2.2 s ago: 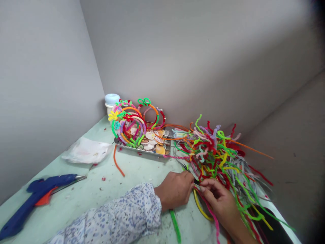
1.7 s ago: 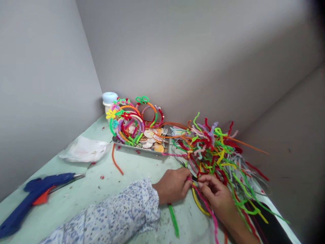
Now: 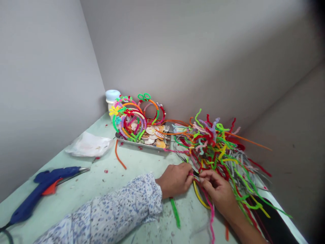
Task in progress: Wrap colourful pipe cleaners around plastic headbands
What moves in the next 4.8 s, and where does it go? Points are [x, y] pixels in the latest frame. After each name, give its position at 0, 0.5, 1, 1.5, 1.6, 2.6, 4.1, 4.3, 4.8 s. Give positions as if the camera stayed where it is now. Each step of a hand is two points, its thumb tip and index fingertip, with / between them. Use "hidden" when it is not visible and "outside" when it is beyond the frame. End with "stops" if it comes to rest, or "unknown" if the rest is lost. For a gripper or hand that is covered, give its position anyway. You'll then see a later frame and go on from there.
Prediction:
grey headband partly wrapped in green and red: [196, 178] [195, 176] [195, 176] [196, 172] [196, 171] [200, 172] stops
pink pipe cleaner: [211, 205] [210, 206] [212, 205] [213, 206] [215, 206] [230, 213] [233, 192] [229, 184] [225, 175]
left hand: [192, 177]/[192, 175] [192, 177]/[190, 174] [193, 177]/[191, 174] [192, 170]/[195, 173] [191, 169]/[194, 172] [198, 173]/[198, 175] [201, 176]/[197, 179] [200, 178]/[196, 179] [198, 178]/[196, 178]
right hand: [200, 178]/[200, 177] [200, 177]/[199, 177] [202, 177]/[201, 176] [207, 173]/[204, 172] [207, 172]/[203, 170] [201, 176]/[198, 174] [202, 177]/[198, 179] [202, 177]/[200, 181] [202, 176]/[200, 182]

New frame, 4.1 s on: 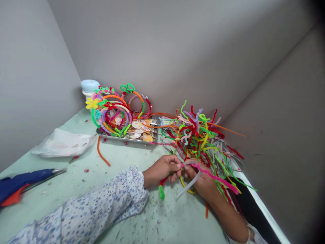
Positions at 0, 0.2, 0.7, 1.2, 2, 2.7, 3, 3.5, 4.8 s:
pink pipe cleaner: [212, 176] [209, 170] [206, 162] [208, 163] [197, 155] [203, 156] [199, 153] [210, 153] [213, 191]
right hand: [186, 166]/[183, 168] [186, 166]/[184, 171] [186, 165]/[184, 171] [185, 166]/[185, 173] [185, 168]/[183, 172] [184, 167]/[182, 169] [184, 167]/[182, 169] [190, 164]/[189, 164] [185, 164]/[181, 164]

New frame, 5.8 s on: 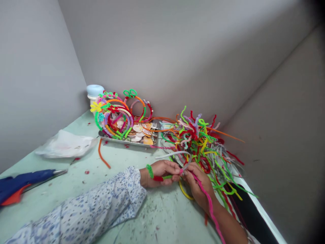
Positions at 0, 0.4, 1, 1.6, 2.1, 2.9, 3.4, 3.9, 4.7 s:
pink pipe cleaner: [209, 199] [211, 198] [212, 198] [213, 198] [215, 198] [216, 200] [216, 200] [216, 192] [194, 161]
left hand: [181, 172]/[181, 174] [180, 173]/[180, 174] [181, 175]/[183, 177] [182, 176]/[182, 178] [181, 177]/[182, 179] [178, 180]/[182, 183] [178, 180]/[182, 183] [179, 174]/[182, 175] [181, 167]/[180, 167]
right hand: [186, 171]/[184, 176] [186, 171]/[183, 176] [186, 172]/[182, 177] [185, 172]/[182, 178] [185, 175]/[183, 181] [184, 176]/[180, 181] [184, 176]/[180, 181] [184, 172]/[181, 169] [188, 167]/[183, 167]

